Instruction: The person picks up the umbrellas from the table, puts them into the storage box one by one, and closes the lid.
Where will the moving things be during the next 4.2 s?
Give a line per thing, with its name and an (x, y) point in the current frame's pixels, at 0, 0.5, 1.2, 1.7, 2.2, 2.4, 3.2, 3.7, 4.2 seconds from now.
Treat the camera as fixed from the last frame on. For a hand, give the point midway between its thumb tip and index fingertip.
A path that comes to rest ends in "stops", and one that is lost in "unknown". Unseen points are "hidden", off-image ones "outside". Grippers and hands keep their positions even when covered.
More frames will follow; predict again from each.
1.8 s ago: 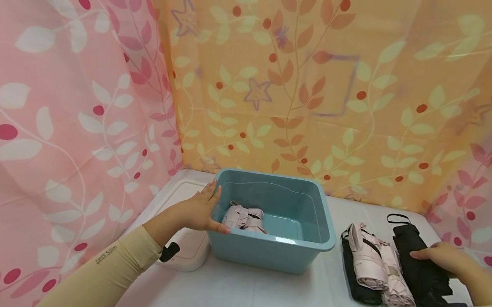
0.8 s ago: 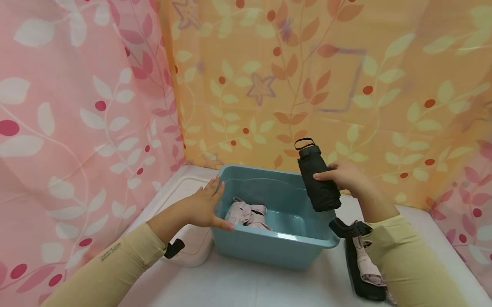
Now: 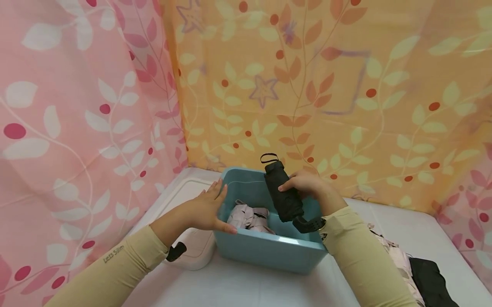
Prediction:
slim black folded umbrella: (284, 191) (279, 203) (282, 217) (285, 226) (282, 227) (280, 227) stops
right hand: (281, 190) (277, 203) (281, 218) (291, 224) (291, 227) (286, 227) (279, 210) (279, 194) (314, 191)

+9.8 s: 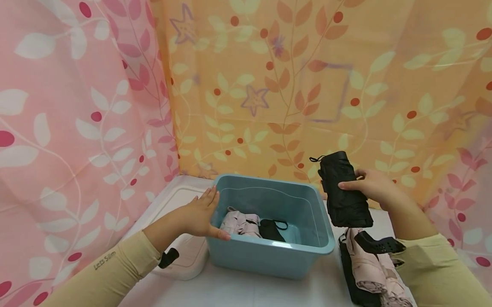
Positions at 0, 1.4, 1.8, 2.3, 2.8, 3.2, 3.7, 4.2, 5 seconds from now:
bulky black folded umbrella: (344, 190) (282, 213) (283, 218) (288, 223) (294, 231) stops
right hand: (344, 183) (280, 205) (281, 215) (285, 220) (293, 221) (292, 214) (292, 195) (304, 190) (359, 202)

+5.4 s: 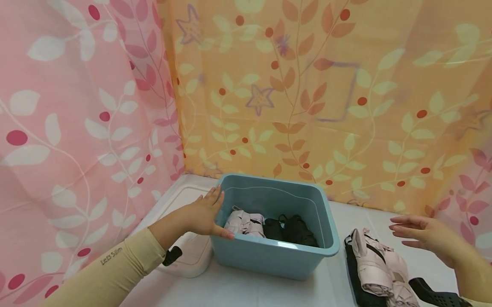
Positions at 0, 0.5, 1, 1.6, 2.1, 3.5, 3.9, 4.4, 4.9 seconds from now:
pink folded umbrella with black stripe: (372, 264) (372, 264) (372, 264) (363, 261) (360, 259) (357, 202) (322, 191) (285, 192) (263, 194)
right hand: (393, 226) (381, 251) (377, 258) (368, 259) (362, 254) (359, 193) (323, 182) (286, 183) (262, 185)

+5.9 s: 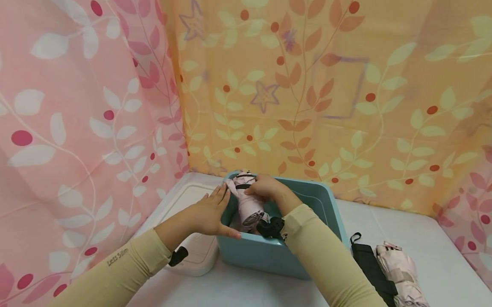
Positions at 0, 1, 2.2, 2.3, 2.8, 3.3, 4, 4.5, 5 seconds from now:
pink folded umbrella with black stripe: (248, 200) (254, 218) stops
right hand: (247, 189) (247, 191) (259, 178) (263, 178) (298, 176) (347, 190) (414, 235) (419, 267) (409, 278)

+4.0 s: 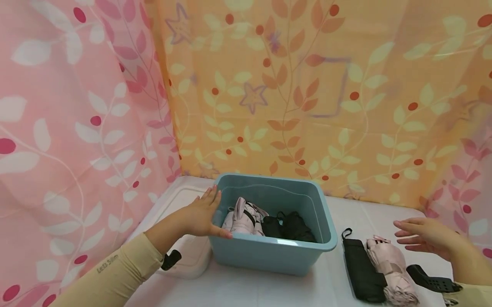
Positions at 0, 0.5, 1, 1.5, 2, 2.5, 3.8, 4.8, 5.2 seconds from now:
pink folded umbrella with beige strap: (392, 271) (392, 271) (391, 270) (388, 269) (387, 269) (393, 238) (283, 189) (263, 219) (263, 219)
right hand: (399, 227) (405, 258) (396, 269) (383, 264) (382, 263) (392, 232) (279, 181) (275, 206) (273, 200)

